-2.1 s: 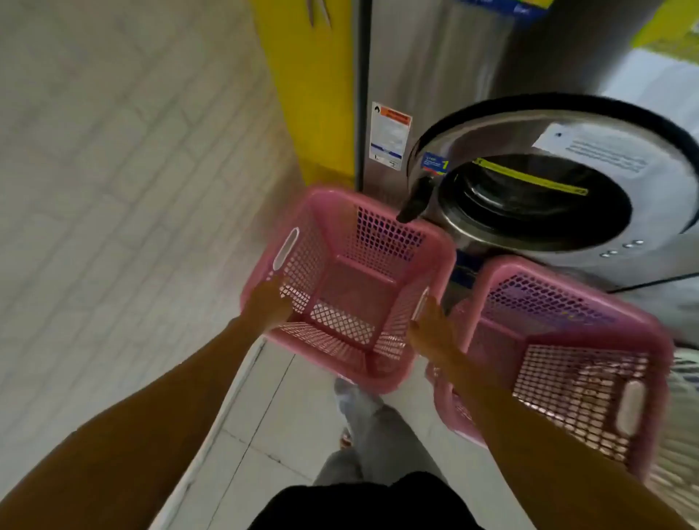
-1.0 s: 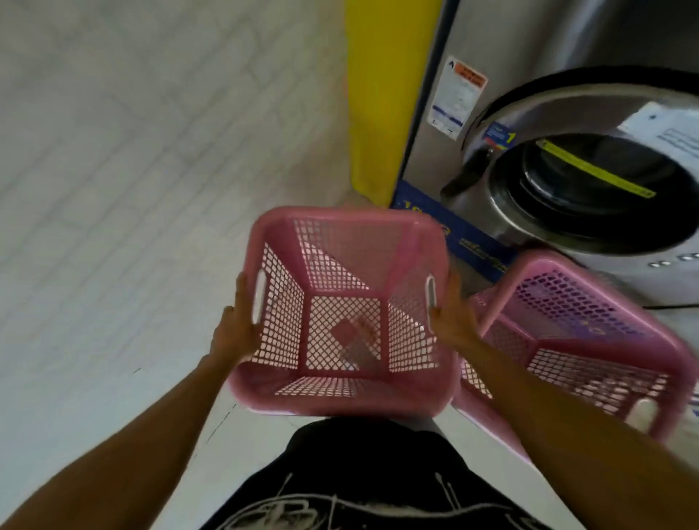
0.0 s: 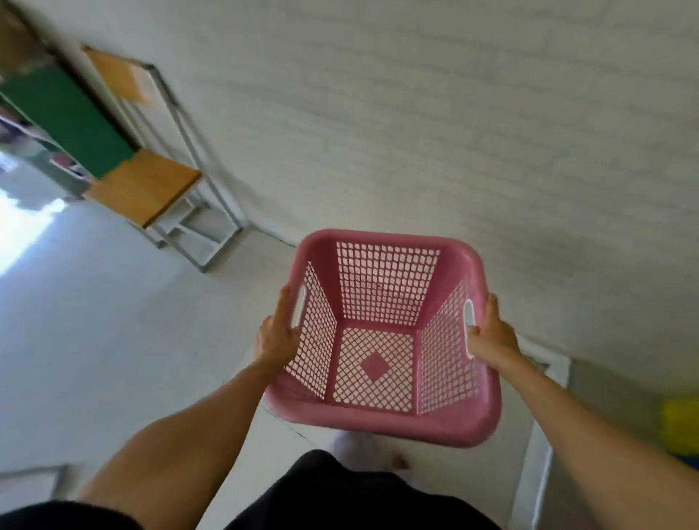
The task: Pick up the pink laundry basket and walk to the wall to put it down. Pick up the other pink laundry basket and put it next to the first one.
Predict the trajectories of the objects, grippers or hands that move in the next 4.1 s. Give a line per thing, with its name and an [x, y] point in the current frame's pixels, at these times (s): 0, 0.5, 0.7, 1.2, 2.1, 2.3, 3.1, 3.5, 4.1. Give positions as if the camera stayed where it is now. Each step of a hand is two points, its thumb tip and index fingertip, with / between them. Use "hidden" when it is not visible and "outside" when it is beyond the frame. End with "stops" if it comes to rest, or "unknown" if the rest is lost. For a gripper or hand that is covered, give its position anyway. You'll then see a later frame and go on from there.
pink laundry basket: [382, 339] [307, 335] [285, 322] [265, 287] [275, 293] [277, 290] [270, 259] [259, 243] [259, 243]
left hand: [298, 328]/[285, 284] [188, 328]/[157, 299] [154, 310]/[123, 275] [153, 222]/[144, 209] [198, 221]/[198, 215] [203, 218]/[203, 213] [203, 202]/[211, 203] [231, 233]/[242, 238] [333, 407]/[339, 420]
right hand: [478, 325]/[495, 289] [323, 272]/[332, 250] [287, 252]/[292, 235] [277, 222]/[284, 214] [280, 247]/[289, 245] [278, 250]/[287, 248] [226, 235]/[225, 242] [243, 276]/[252, 280] [310, 488]/[328, 493]

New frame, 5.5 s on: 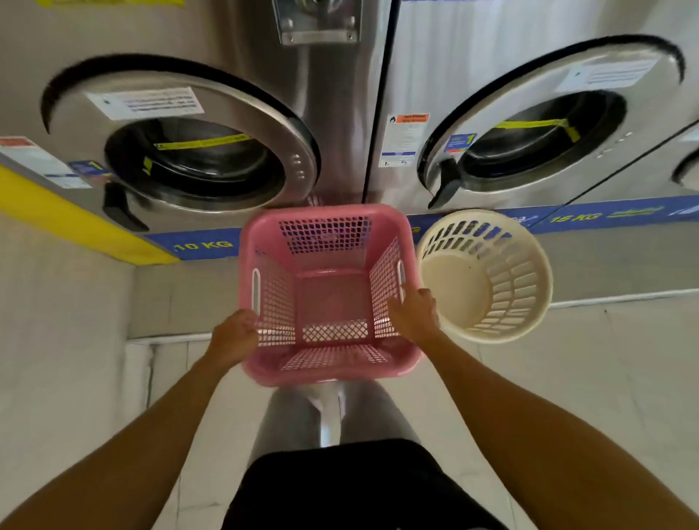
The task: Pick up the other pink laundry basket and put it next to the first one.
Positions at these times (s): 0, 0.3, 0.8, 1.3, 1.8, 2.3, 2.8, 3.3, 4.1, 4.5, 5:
pink laundry basket: [331, 295] [331, 303] [337, 311] [299, 352] [246, 440] outside outside outside outside outside outside
left hand: [262, 331]/[262, 326] [258, 312]/[247, 276] [245, 312]/[237, 270] [190, 401]/[155, 371] outside outside outside outside outside outside outside
right hand: [395, 300]/[404, 288] [392, 282]/[404, 262] [402, 293]/[404, 253] [362, 298]/[340, 260] [248, 395]/[195, 375] outside outside outside outside outside outside

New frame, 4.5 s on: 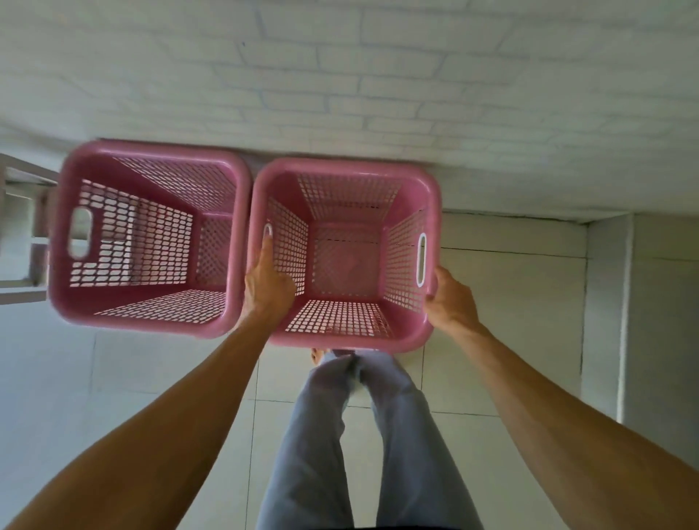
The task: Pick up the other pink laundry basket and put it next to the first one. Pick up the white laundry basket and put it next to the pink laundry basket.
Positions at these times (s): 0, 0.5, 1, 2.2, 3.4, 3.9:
left hand: [277, 279]/[272, 227] [357, 358]/[380, 310] [608, 524]/[628, 499] outside outside outside
right hand: [429, 293]/[430, 276] [463, 372]/[469, 339] outside outside outside outside

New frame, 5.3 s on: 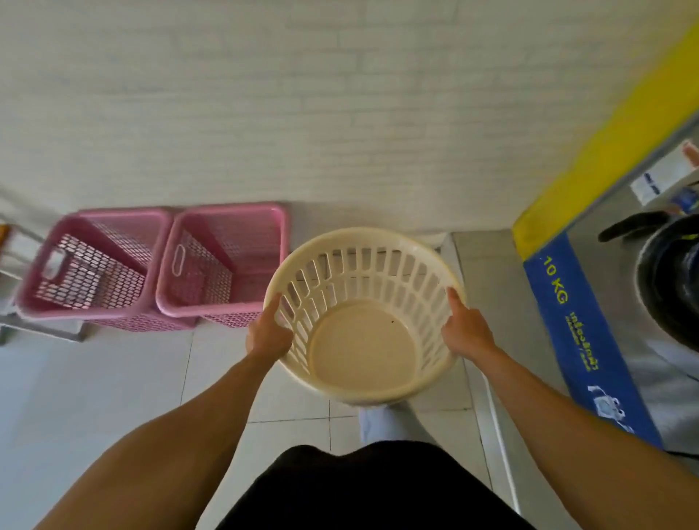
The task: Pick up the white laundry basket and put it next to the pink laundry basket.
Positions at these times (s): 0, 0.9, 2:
round white laundry basket: [365, 316] [362, 253] [344, 254]
left hand: [280, 335]/[279, 291] [315, 283]/[304, 252] [310, 283]/[308, 276]
right hand: [448, 320]/[451, 286] [415, 254]/[414, 237] [384, 268]/[382, 260]

